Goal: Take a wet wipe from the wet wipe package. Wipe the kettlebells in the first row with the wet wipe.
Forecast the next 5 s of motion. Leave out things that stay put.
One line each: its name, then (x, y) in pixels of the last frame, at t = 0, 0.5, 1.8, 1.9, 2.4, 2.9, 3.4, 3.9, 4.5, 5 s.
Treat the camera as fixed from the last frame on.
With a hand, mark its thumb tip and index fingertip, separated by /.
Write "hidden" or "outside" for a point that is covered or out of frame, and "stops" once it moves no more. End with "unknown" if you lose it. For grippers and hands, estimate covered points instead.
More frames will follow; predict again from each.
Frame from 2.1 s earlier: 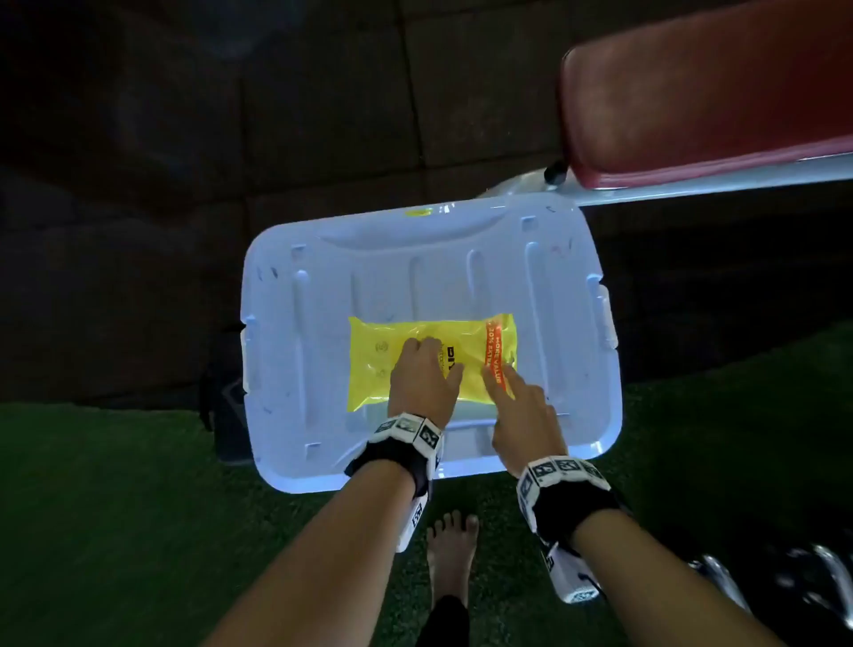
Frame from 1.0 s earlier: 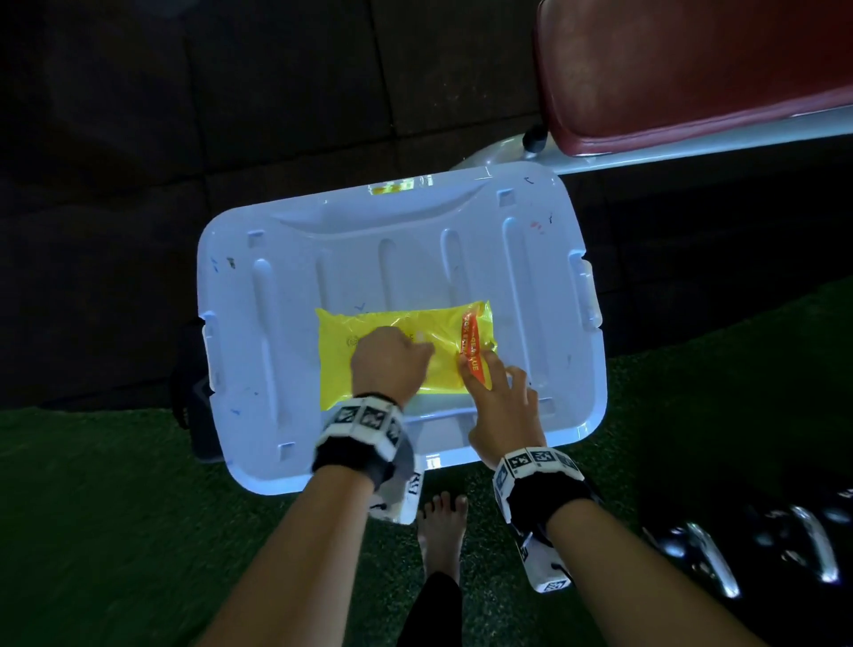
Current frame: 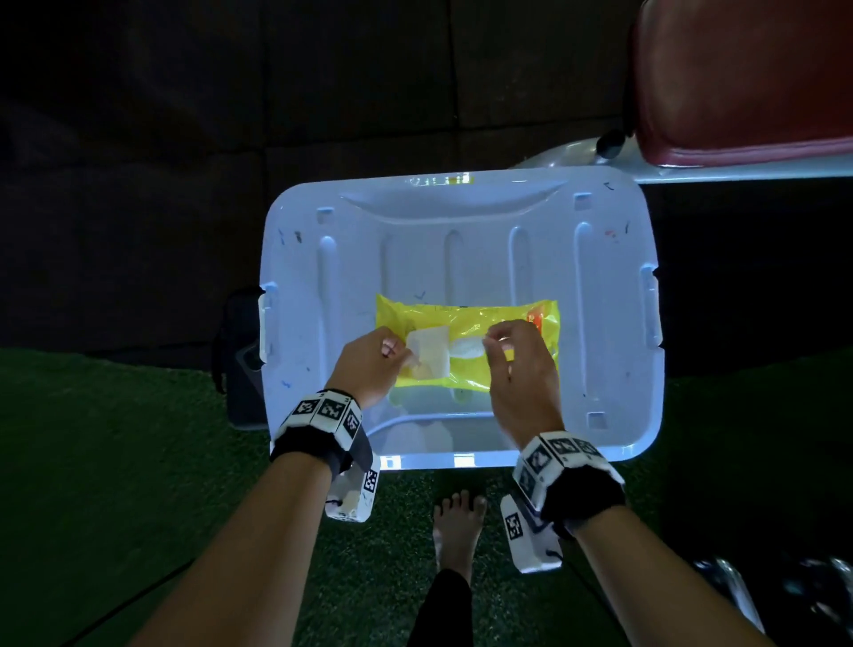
yellow wet wipe package: (467, 344) (469, 346) (555, 383) hidden hidden hidden hidden hidden hidden hidden
white wet wipe: (471, 347) (551, 341) outside outside outside (756, 606) (765, 638) (746, 642) (709, 627) (709, 602)
small black kettlebell with chrome handle: hidden hidden (747, 609) (747, 609) (716, 586) (710, 570) (718, 589) (722, 596) stops
left hand: (411, 355)/(404, 360) (412, 352)/(404, 360) (687, 550)/(703, 521) (693, 561)/(715, 535) (702, 590)/(713, 553) (690, 573)/(700, 564) (700, 594)/(719, 573) (696, 589)/(714, 572) (689, 564)/(664, 547) (710, 598)/(710, 606)
right hand: (493, 339)/(490, 338) (583, 350)/(578, 327) outside outside (785, 644)/outside (745, 612)/(762, 607) (762, 645)/(779, 641) outside (709, 630)/(715, 626) (706, 610)/(718, 620)

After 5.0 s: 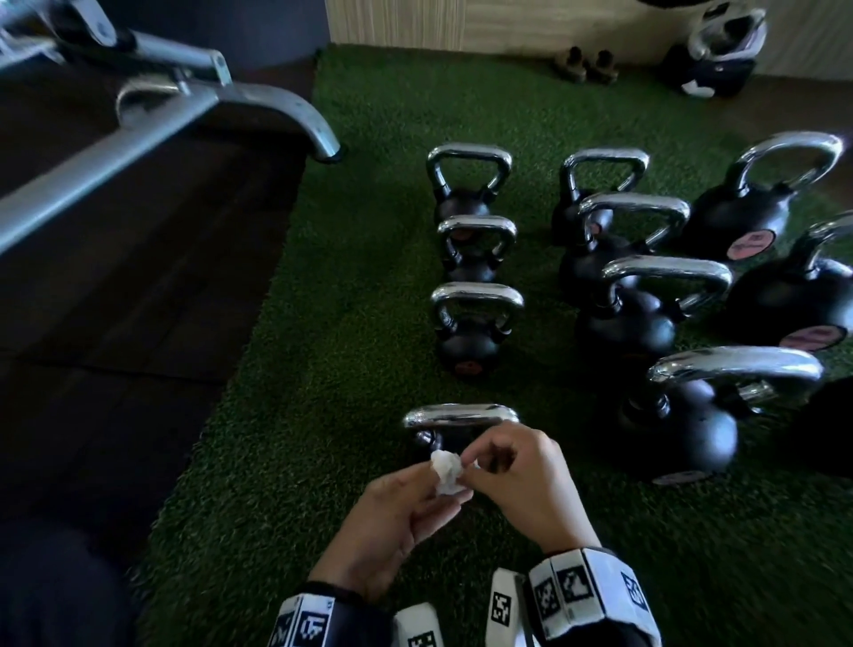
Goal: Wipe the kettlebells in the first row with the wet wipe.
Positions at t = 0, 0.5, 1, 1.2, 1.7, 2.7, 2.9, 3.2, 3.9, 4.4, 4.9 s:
white wet wipe: (446, 471) (450, 403) (424, 412) (404, 417) (411, 438) (445, 379) (448, 386) (461, 448) (451, 474) (433, 395) (501, 399)
left hand: (440, 466)/(463, 465) (444, 407)/(442, 379) (413, 420)/(410, 398) (393, 423)/(390, 409) (413, 448)/(416, 433) (449, 378)/(449, 373) (453, 389)/(448, 384) (463, 456)/(461, 447) (451, 482)/(455, 463) (427, 404)/(435, 408) (490, 514)/(437, 406)
right hand: (459, 479)/(463, 469) (473, 453)/(493, 435) (468, 446)/(486, 436) (467, 447)/(482, 435) (466, 449)/(479, 442) (448, 447)/(459, 423) (447, 445)/(459, 424) (453, 457)/(463, 428) (461, 441)/(466, 425) (438, 424)/(438, 390) (495, 404)/(502, 388)

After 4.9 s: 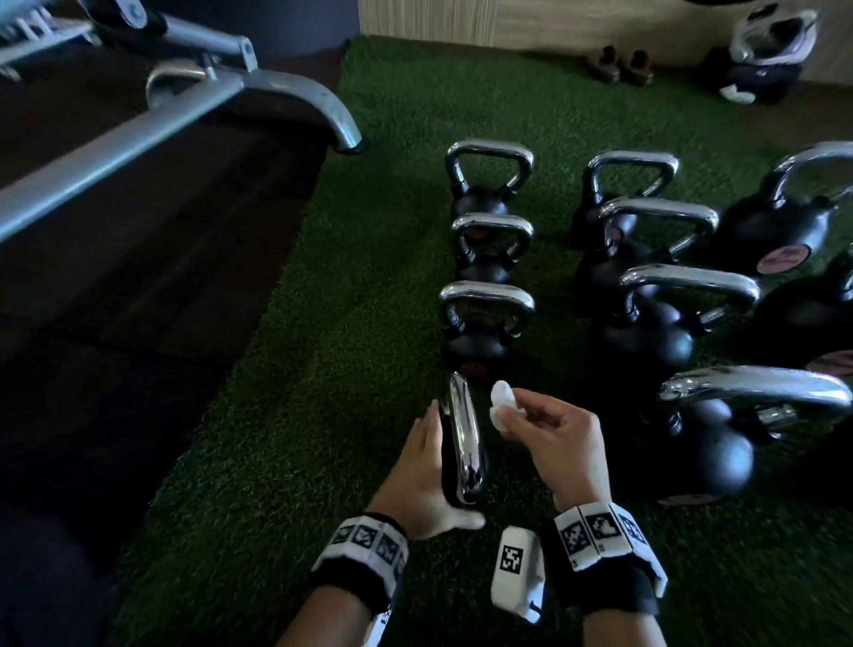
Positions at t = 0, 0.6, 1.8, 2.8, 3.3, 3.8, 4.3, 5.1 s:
white wet wipe: (503, 404) (473, 404) (444, 405) (451, 448) (445, 478) (455, 453) (474, 403) (463, 449)
small black kettlebell with chrome handle: (462, 443) (459, 441) (442, 416) (446, 436) stops
left hand: (484, 521)/(438, 406) (474, 479)/(465, 399) (461, 453)/(474, 407) (450, 480)/(463, 421) (455, 495)/(468, 422) (453, 492)/(489, 431) (452, 492)/(471, 401) (420, 428)/(462, 404)
right hand: (496, 409)/(505, 393) (472, 404)/(464, 397) (447, 406)/(442, 393) (445, 457)/(438, 459) (441, 478)/(430, 468) (449, 447)/(433, 441) (463, 407)/(470, 404) (461, 448)/(460, 442)

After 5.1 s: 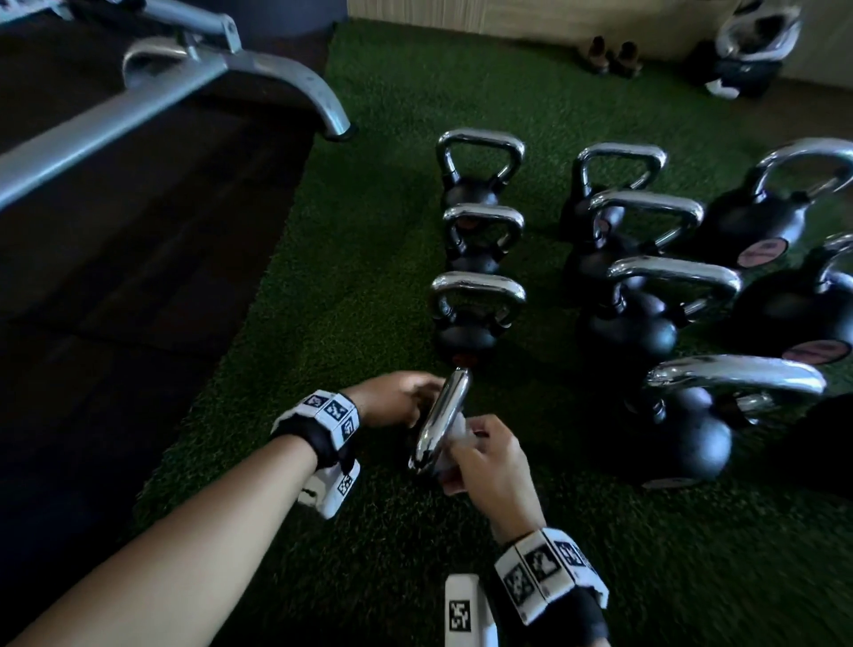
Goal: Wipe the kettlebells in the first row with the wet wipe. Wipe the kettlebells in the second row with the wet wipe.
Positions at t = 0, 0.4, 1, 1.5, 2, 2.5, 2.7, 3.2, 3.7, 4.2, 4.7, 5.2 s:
white wet wipe: (456, 438) (452, 445) (519, 417) (534, 374) (543, 266) (512, 265) (491, 269) (495, 278) (528, 306) (518, 328) (480, 261) (473, 253)
small black kettlebell with chrome handle: (439, 427) (438, 422) (455, 434) stops
small black kettlebell with chrome handle: (472, 319) (472, 319) (472, 319) (472, 319) (472, 319) (472, 319) (469, 311) (469, 316) (475, 315) (474, 321) (483, 279) (483, 279)
left hand: (412, 418)/(454, 393) (465, 389)/(468, 382) (436, 422)/(421, 416) (381, 415)/(412, 390) (396, 306)/(407, 299) (429, 326)/(420, 299) (456, 328)/(458, 301) (472, 326)/(462, 319) (472, 321)/(462, 315) (448, 340)/(450, 318) (472, 240)/(482, 253) (469, 253)/(471, 235)
right hand: (453, 437)/(453, 431) (407, 461)/(434, 450) (500, 431)/(502, 393) (518, 403)/(511, 362) (544, 281)/(529, 252) (515, 272)/(501, 260) (496, 277)/(482, 274) (506, 280)/(496, 285) (537, 312)/(529, 313) (525, 329)/(516, 323) (480, 272)/(488, 252) (524, 315)/(530, 277)

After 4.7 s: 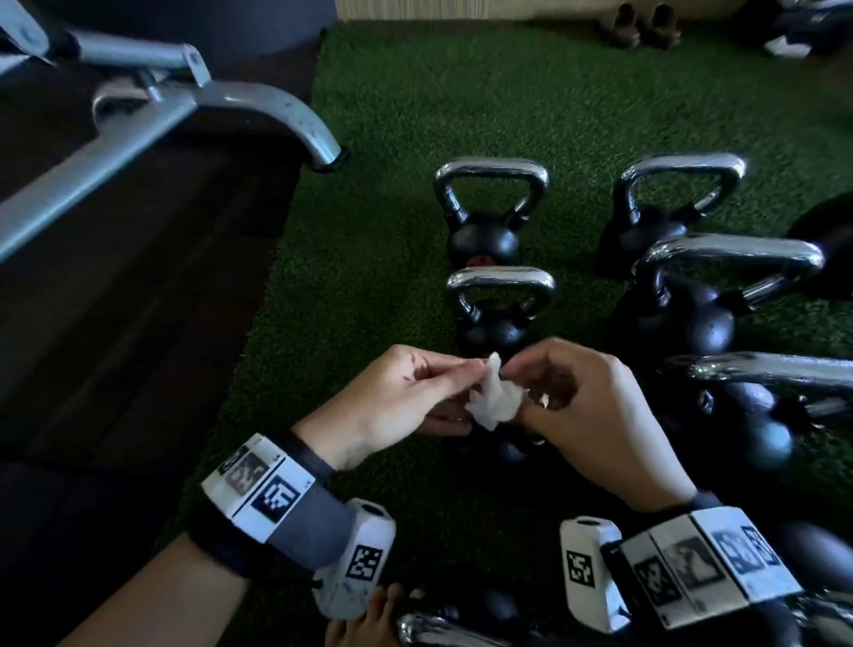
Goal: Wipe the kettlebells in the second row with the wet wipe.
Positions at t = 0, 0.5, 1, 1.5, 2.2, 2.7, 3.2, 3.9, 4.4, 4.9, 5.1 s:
white wet wipe: (494, 398) (484, 379) (475, 398) (438, 394) (437, 413) (483, 377) (485, 371) (492, 442) (486, 474) (490, 386) (508, 382)
left hand: (480, 373)/(498, 376) (478, 380)/(479, 348) (462, 408)/(475, 372) (425, 404)/(428, 379) (439, 423)/(441, 409) (485, 395)/(480, 377) (495, 370)/(494, 359) (492, 455)/(487, 440) (480, 475)/(484, 468) (486, 388)/(478, 384) (492, 355)/(503, 376)
right hand: (496, 412)/(506, 385) (565, 432)/(571, 386) (509, 448)/(524, 431) (508, 447)/(524, 431) (516, 452)/(534, 438) (533, 465)/(511, 440) (492, 446)/(505, 408) (499, 446)/(507, 407) (495, 450)/(507, 409) (500, 417)/(505, 369) (498, 392)/(508, 355)

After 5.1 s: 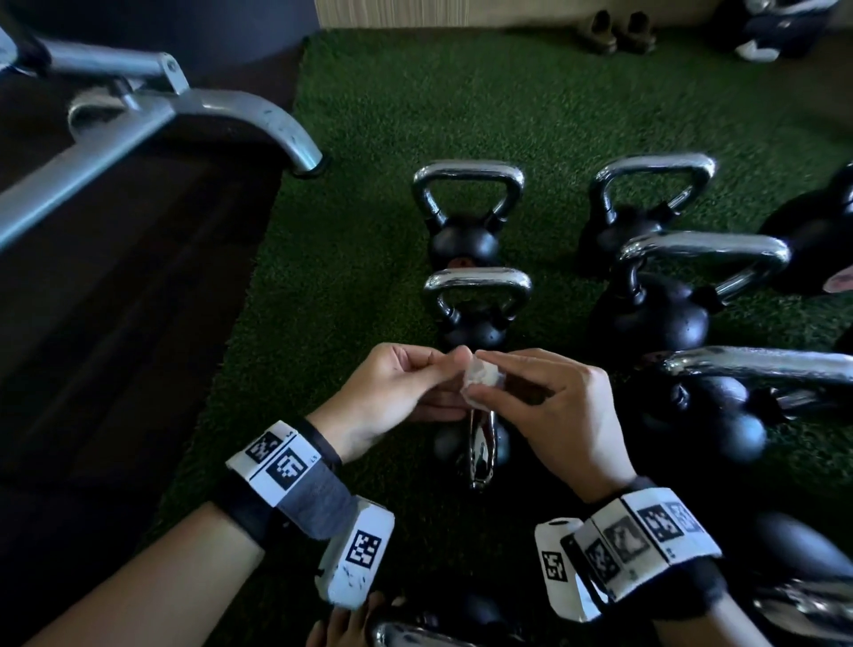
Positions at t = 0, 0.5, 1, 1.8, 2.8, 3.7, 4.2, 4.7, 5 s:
white wet wipe: (481, 382) (503, 397) (497, 374) (468, 405) (458, 440) (483, 398) (496, 381) (511, 357) (504, 372)
small black kettlebell with chrome handle: (476, 434) (481, 430) (477, 419) (462, 408) (456, 419) (463, 423) (470, 427) (471, 431) (468, 434)
left hand: (464, 355)/(477, 376) (503, 507)/(474, 394) (495, 478)/(470, 384) (481, 463)/(488, 408) (470, 484)/(476, 452) (470, 491)/(479, 404) (473, 489)/(470, 391) (475, 501)/(469, 399) (479, 507)/(468, 376)
right hand: (472, 392)/(481, 355) (495, 396)/(494, 391) (490, 370)/(486, 359) (466, 411)/(463, 389) (451, 442)/(442, 436) (462, 415)/(474, 394) (483, 384)/(497, 380) (509, 372)/(501, 351) (507, 390)/(477, 359)

